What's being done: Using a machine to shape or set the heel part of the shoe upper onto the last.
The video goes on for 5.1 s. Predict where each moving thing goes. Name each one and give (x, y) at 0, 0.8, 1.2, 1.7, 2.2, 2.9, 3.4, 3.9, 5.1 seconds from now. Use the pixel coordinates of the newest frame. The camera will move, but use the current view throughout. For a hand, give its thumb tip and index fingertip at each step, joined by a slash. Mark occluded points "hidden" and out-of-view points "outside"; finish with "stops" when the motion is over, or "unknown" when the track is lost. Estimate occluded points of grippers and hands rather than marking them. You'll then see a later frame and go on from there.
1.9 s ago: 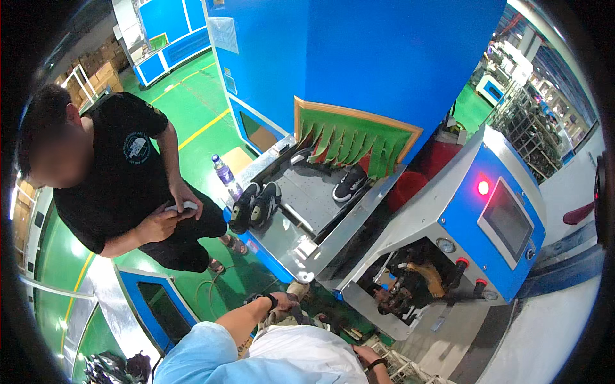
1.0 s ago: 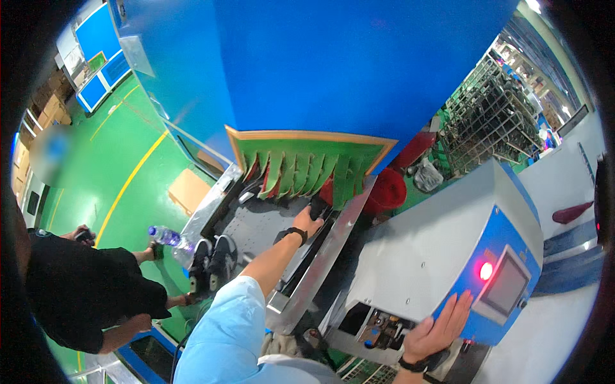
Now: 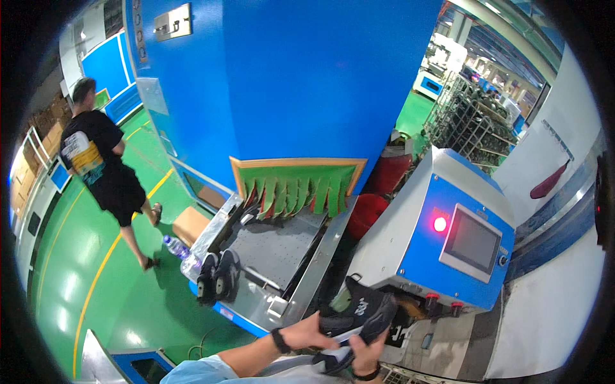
black sneaker with white stripes: (357, 322) (398, 374) (399, 343) (389, 337) (390, 339) (325, 358) (338, 372) (298, 356) (253, 291)
black sneaker with white stripes: (250, 213) (250, 213) (250, 213) (250, 213) (250, 213) hidden hidden hidden (266, 222)
green shoe last: (343, 296) (393, 346) hidden hidden hidden (378, 343) hidden hidden hidden
left hand: (339, 346)/(348, 313) (364, 355)/(363, 363) (344, 354)/(340, 356) (323, 332)/(325, 338) (356, 341)/(355, 346) (324, 340)/(325, 345) (329, 372)/(329, 360) (252, 351)/(260, 330) (273, 240)/(262, 241)
right hand: (352, 336)/(387, 306) (410, 369)/(406, 354) (395, 336)/(418, 312) (386, 326)/(413, 309) (368, 355)/(397, 338) (362, 363)/(383, 352) outside outside (397, 272)/(420, 254)

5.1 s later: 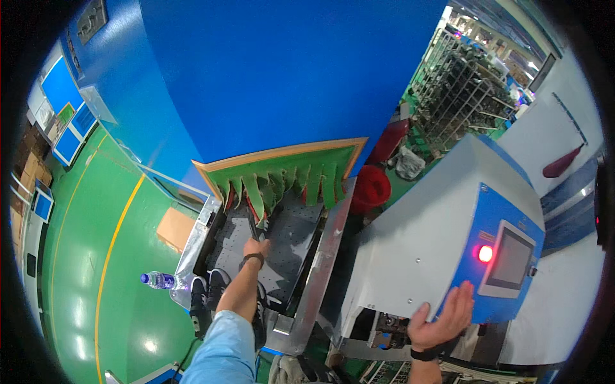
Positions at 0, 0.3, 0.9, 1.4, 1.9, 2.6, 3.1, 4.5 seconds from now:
black sneaker with white stripes: (258, 226) (311, 288) outside outside (413, 354) (417, 355) outside (310, 377)
green shoe last: hidden (322, 242) (376, 365) (420, 353) hidden hidden (404, 354) hidden
left hand: (269, 243)/(256, 244) (286, 315)/(302, 309) outside/(376, 366) outside (370, 353)/(366, 358) (376, 361)/(372, 364) (363, 377)/(361, 383) (273, 379)/(267, 367)
right hand: (429, 306)/(458, 287) (403, 344)/(436, 323) (402, 376)/(397, 352) (434, 370)/(435, 355) (408, 342)/(429, 317) (409, 351)/(441, 339) (399, 383)/(410, 370) outside

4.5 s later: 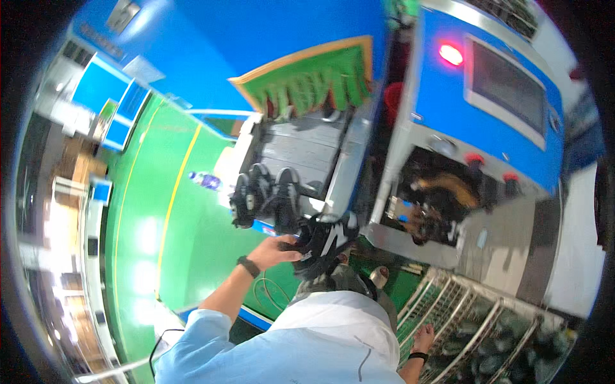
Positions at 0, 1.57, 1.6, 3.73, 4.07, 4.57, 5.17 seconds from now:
black sneaker with white stripes: (332, 113) (332, 113) (332, 113) (439, 285) (457, 271) (441, 235) (445, 217)
left hand: (296, 259)/(294, 248) (282, 238)/(281, 233) (294, 226)/(294, 222) (411, 281)/(408, 281) (402, 263)/(394, 270) (382, 262)/(377, 265) (385, 242)/(387, 250)
right hand: (423, 324)/(429, 323) (441, 125)/(446, 93) (434, 123)/(442, 90) (454, 284)/(456, 254) (461, 266)/(483, 239) (431, 223)/(460, 196) (427, 221)/(463, 208)

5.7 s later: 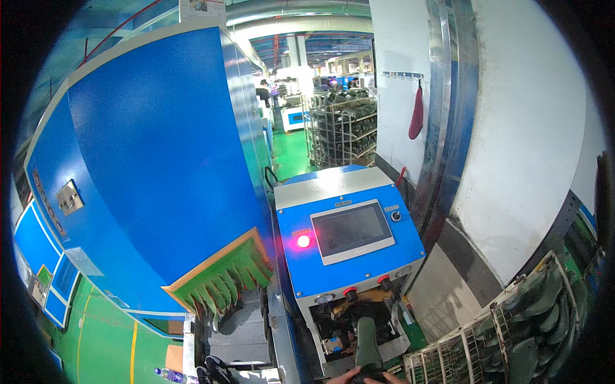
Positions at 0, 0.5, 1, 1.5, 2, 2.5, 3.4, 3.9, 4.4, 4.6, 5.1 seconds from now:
black sneaker with white stripes: (370, 377) outside outside outside (255, 375) (245, 373) stops
black sneaker with white stripes: (217, 322) (217, 322) (217, 322) (217, 322) (217, 322) (217, 322) (279, 346) (372, 381) (393, 346) (378, 341) (369, 339)
green shoe last: (367, 343) (360, 340) outside hidden hidden hidden hidden hidden hidden hidden hidden
green shoe last: hidden hidden hidden hidden hidden hidden (263, 328) (342, 374) hidden hidden hidden
left hand: (359, 368)/(372, 372) (337, 382)/outside (347, 383)/(345, 378) outside outside (230, 347)/(227, 351) outside/(303, 371) outside (355, 373)/(357, 381) (350, 365)/(352, 372) (336, 364)/(341, 369)
right hand: outside/(369, 379) (358, 344)/(368, 330) outside outside (394, 357)/(391, 352) (310, 285)/(309, 268) (306, 345)/(312, 317) (371, 367)/(361, 369) (389, 338)/(396, 310) (373, 339)/(375, 309) (364, 334)/(374, 306)

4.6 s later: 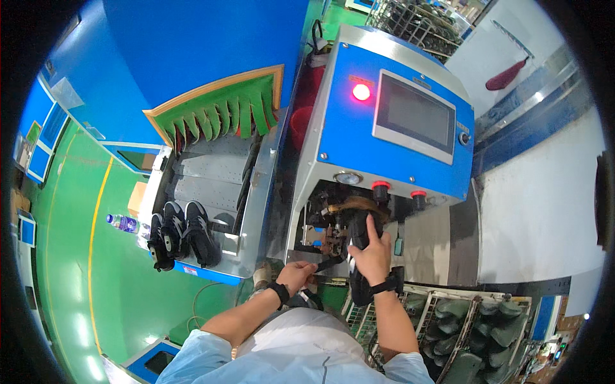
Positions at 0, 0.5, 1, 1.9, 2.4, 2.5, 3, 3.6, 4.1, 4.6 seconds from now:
black sneaker with white stripes: (201, 234) (201, 234) (201, 234) hidden hidden hidden (198, 235) (186, 306) outside hidden
black sneaker with white stripes: (361, 255) (351, 247) (344, 287) (309, 300) (327, 308) (326, 304) (227, 234) (206, 305) outside hidden
green shoe last: hidden hidden (357, 239) (373, 345) hidden hidden hidden hidden hidden hidden
left hand: (316, 264)/(315, 274) (301, 256)/(303, 263) (322, 270)/(323, 287) (307, 278)/(302, 276) (325, 295)/(316, 289) (316, 293)/(307, 291) (222, 268)/(215, 263) (210, 330)/(206, 329) outside (213, 250)/(209, 239)
right hand: (355, 248)/(374, 216) (347, 237)/(373, 213) (334, 302)/(349, 288) (348, 353)/(370, 353) outside outside (367, 334)/(373, 330) (325, 263)/(325, 249) (301, 273)/(299, 261) (327, 146)/(342, 114)

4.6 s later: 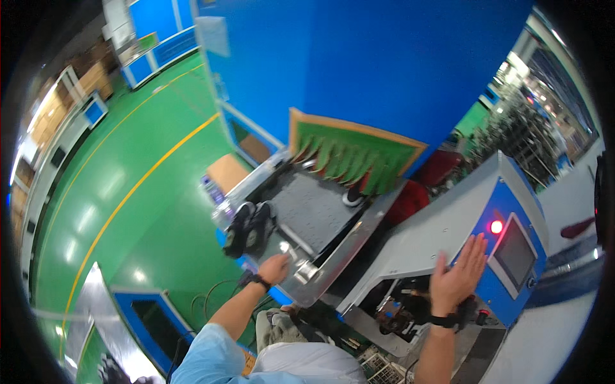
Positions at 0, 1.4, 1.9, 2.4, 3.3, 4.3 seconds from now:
black sneaker with white stripes: (354, 196) (355, 191) (345, 282) (410, 350) (414, 340) (374, 372)
left hand: (284, 267)/(287, 255) (355, 205)/(344, 194) (323, 288)/(333, 273) (386, 346)/(378, 338) (349, 331)/(344, 338) (372, 344)/(364, 367)
right hand: (452, 255)/(477, 239) (451, 272)/(476, 258) (368, 308)/(409, 290) (393, 360)/(436, 337) (412, 329)/(441, 313) outside/(384, 372)

